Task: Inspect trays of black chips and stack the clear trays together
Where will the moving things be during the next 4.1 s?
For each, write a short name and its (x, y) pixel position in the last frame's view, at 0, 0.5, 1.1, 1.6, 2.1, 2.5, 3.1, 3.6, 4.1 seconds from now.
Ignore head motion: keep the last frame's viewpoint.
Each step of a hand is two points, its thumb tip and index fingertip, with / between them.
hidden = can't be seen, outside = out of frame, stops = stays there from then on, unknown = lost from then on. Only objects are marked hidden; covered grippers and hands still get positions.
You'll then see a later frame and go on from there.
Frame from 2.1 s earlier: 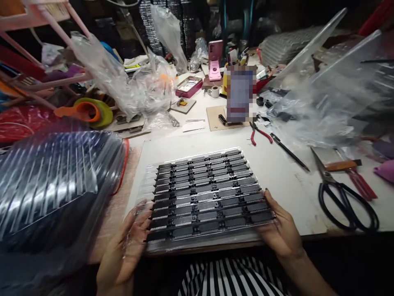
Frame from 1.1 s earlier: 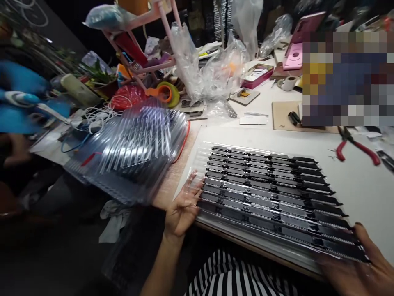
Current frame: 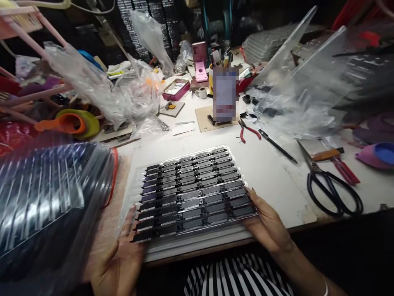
left hand: (116, 236)/(127, 211) (122, 235)/(130, 208) (128, 236)/(132, 208) (129, 239)/(132, 210) (129, 242)/(131, 212) (129, 244)/(130, 214) (128, 238)/(133, 217) (131, 235)/(132, 220) (132, 233)/(134, 218)
right hand: (249, 189)/(240, 184) (252, 188)/(240, 180) (254, 191)/(240, 184) (254, 190)/(243, 182) (253, 190)/(244, 182) (254, 191)/(245, 183) (255, 197)/(243, 187) (252, 198)/(242, 185) (254, 196)/(240, 192)

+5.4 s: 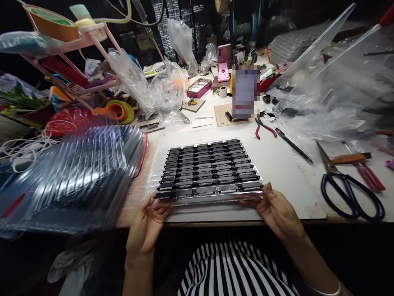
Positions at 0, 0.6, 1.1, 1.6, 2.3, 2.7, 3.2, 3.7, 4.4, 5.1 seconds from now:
clear tray of black chips: (206, 171) (207, 169) (206, 171) (207, 170) (203, 167) (202, 165) (206, 174) (205, 190) (206, 182) (201, 183)
left hand: (153, 199)/(158, 193) (151, 196)/(158, 192) (142, 194)/(155, 188) (140, 191)/(152, 191) (140, 190)/(149, 189) (141, 189)/(149, 181) (147, 197)/(153, 186) (175, 226)/(163, 208) (201, 156)/(198, 143) (149, 186)/(149, 175)
right hand: (263, 183)/(246, 183) (265, 183)/(250, 185) (267, 183)/(259, 194) (272, 177)/(257, 192) (277, 170)/(254, 186) (281, 165)/(256, 185) (267, 197)/(250, 214) (254, 215)/(249, 212) (181, 287)/(170, 250) (236, 167)/(238, 150)

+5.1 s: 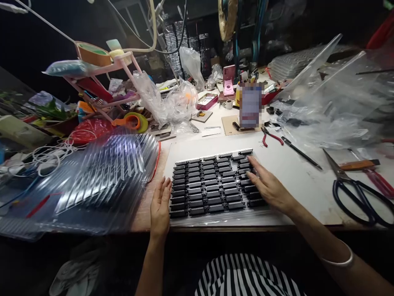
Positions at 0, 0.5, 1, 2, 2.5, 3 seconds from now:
clear tray of black chips: (214, 187) (212, 187) (219, 185) (220, 177) (220, 177) (221, 183)
left hand: (167, 188)/(165, 178) (164, 188)/(166, 179) (172, 180)/(172, 172) (164, 174)/(163, 163) (162, 175)/(161, 165) (159, 176)/(161, 165)
right hand: (250, 170)/(249, 155) (236, 158)/(239, 144) (260, 163)/(258, 150) (272, 170)/(268, 154) (273, 170)/(269, 155) (272, 174)/(266, 158)

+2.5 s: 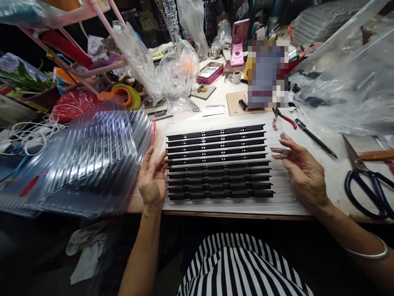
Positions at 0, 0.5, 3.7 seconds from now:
clear tray of black chips: (220, 164) (220, 171) (221, 175)
empty clear ribbed tray: (98, 152) (98, 152) (226, 167)
left hand: (153, 160)/(153, 148) (151, 161)/(152, 149) (174, 169)/(173, 157)

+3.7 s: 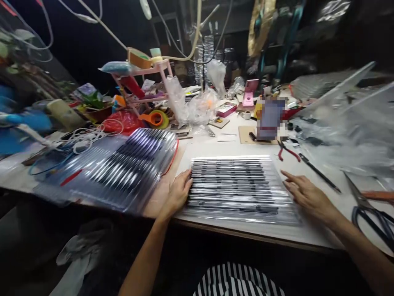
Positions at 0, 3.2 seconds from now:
empty clear ribbed tray: (237, 188) (231, 183)
left hand: (194, 179)/(194, 170) (191, 169)/(189, 169)
right hand: (287, 182)/(283, 172) (304, 172)/(293, 182)

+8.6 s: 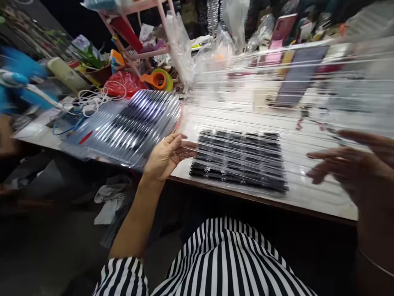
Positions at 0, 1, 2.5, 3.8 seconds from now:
empty clear ribbed tray: (271, 115) (227, 97) (246, 160) (239, 158)
left hand: (183, 136)/(186, 138) (202, 137)/(204, 124) (186, 152)/(185, 145) (219, 158)/(212, 137)

